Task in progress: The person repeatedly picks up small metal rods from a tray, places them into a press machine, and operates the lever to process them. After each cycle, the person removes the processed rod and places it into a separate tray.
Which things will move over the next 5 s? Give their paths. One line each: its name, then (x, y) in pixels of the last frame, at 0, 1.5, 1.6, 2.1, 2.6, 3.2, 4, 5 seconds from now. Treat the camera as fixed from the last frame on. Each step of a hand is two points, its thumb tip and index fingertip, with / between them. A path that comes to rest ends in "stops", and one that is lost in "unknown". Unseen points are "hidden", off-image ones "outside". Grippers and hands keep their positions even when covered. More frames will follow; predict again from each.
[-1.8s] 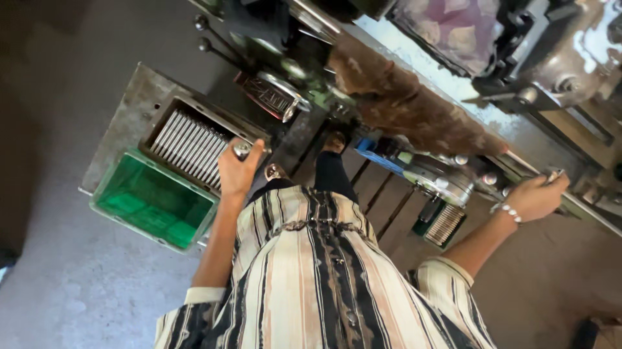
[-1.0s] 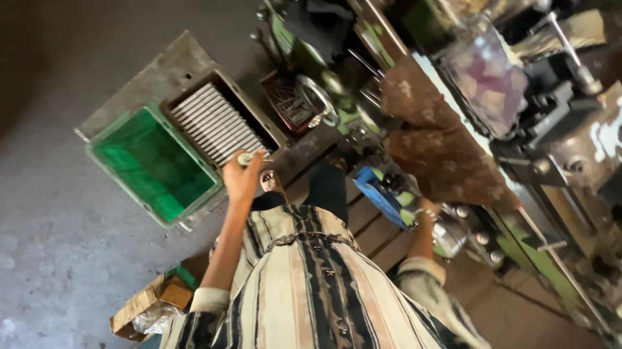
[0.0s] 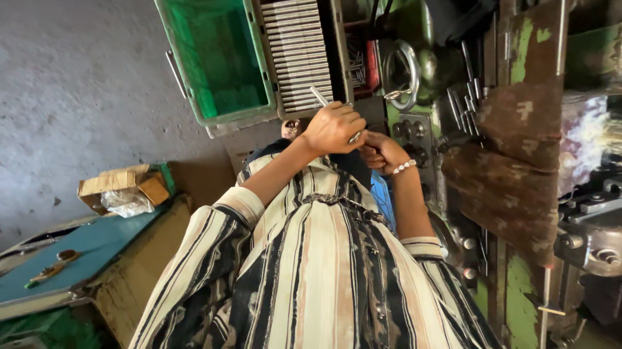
round metal clamp collar: (355, 138) (402, 167) (403, 165) (397, 186) (416, 186) hidden hidden hidden
steel rod: hidden hidden hidden hidden hidden (352, 52) (314, 80) (336, 91)
small hex key: (370, 146) (390, 159) (394, 158) (389, 179) (410, 178) hidden hidden hidden
left hand: (364, 131)/(351, 129) outside (314, 9)/outside (396, 10)/outside outside (368, 11)/(371, 26) (328, 42)/(331, 53) (358, 62)/(357, 71)
right hand: (363, 132)/(370, 145) (399, 166)/(404, 165) (400, 165)/(405, 165) (395, 187)/(399, 189) (414, 186)/(419, 190) (455, 198)/(454, 199) (491, 202)/(503, 205) (483, 219)/(480, 204)

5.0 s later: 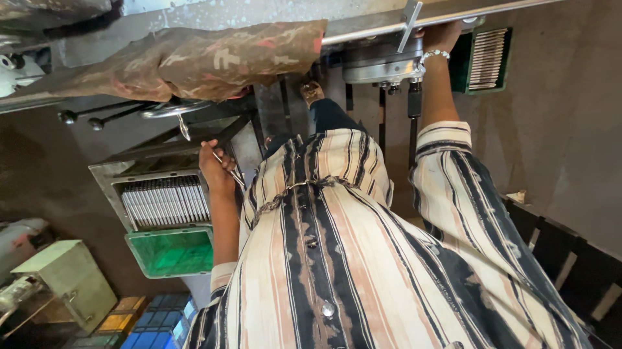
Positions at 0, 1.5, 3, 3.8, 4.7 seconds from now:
round metal clamp collar: hidden (219, 106) (200, 15) outside outside
steel rod: (227, 168) (220, 108) (202, 42) outside outside
small hex key: hidden (263, 108) (248, 38) hidden hidden
left hand: (203, 143)/(214, 142) (217, 112)/(226, 86) (253, 39)/(235, 51) outside outside
right hand: outside (272, 118)/(275, 102) (254, 58)/(281, 13) outside outside

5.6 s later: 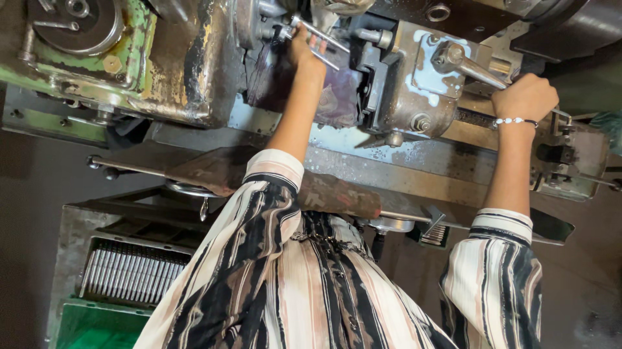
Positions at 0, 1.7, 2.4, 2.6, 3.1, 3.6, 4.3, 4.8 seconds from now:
round metal clamp collar: (295, 22) (258, 46) (176, 203) (228, 174) (273, 170) (265, 169) (298, 184) (255, 200)
steel rod: (323, 37) (284, 81) (198, 227) (244, 203) (276, 204) (286, 201) (304, 209) (273, 229)
flat metal snap gauge: (433, 222) (433, 222) (430, 184) (435, 177) (272, 243) (293, 226) (311, 239) (279, 227)
metal tailstock lever with black knob: (482, 75) (498, 78) hidden hidden hidden hidden hidden hidden
left hand: (300, 23)/(301, 22) (269, 61)/(274, 49) (179, 211)/(189, 204) (226, 184)/(240, 182) (258, 180)/(286, 174) (288, 201)/(286, 183) (296, 192)/(312, 187) (252, 206)/(265, 207)
right hand: (503, 93)/(519, 92) (411, 213)/(416, 217) (433, 189)/(439, 187) (437, 162)/(442, 168) (297, 229)/(289, 221) (307, 218)/(302, 213) (313, 228)/(304, 216) (392, 186)/(390, 175)

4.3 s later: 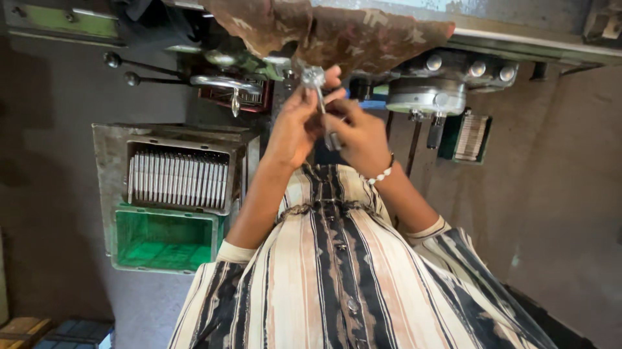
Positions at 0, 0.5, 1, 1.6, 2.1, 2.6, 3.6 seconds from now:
round metal clamp collar: (313, 77) (266, 108) (203, 158) (205, 157) (251, 107) (210, 128) (173, 161)
steel rod: (323, 109) (290, 140) (227, 174) (231, 174) (270, 126) (237, 156) (178, 176)
flat metal snap gauge: (332, 140) (293, 137) (235, 165) (238, 166) (269, 147) (295, 196) (440, 64)
left hand: (311, 88)/(332, 80) (263, 115)/(278, 115) (206, 161)/(213, 158) (209, 161)/(217, 156) (251, 118)/(264, 111) (216, 139)/(231, 128) (185, 167)/(184, 156)
right hand: (335, 133)/(323, 118) (431, 80)/(431, 64) (450, 82)/(468, 54) (446, 88)/(457, 60) (288, 154)/(271, 135) (305, 186)/(285, 181) (448, 77)/(461, 60)

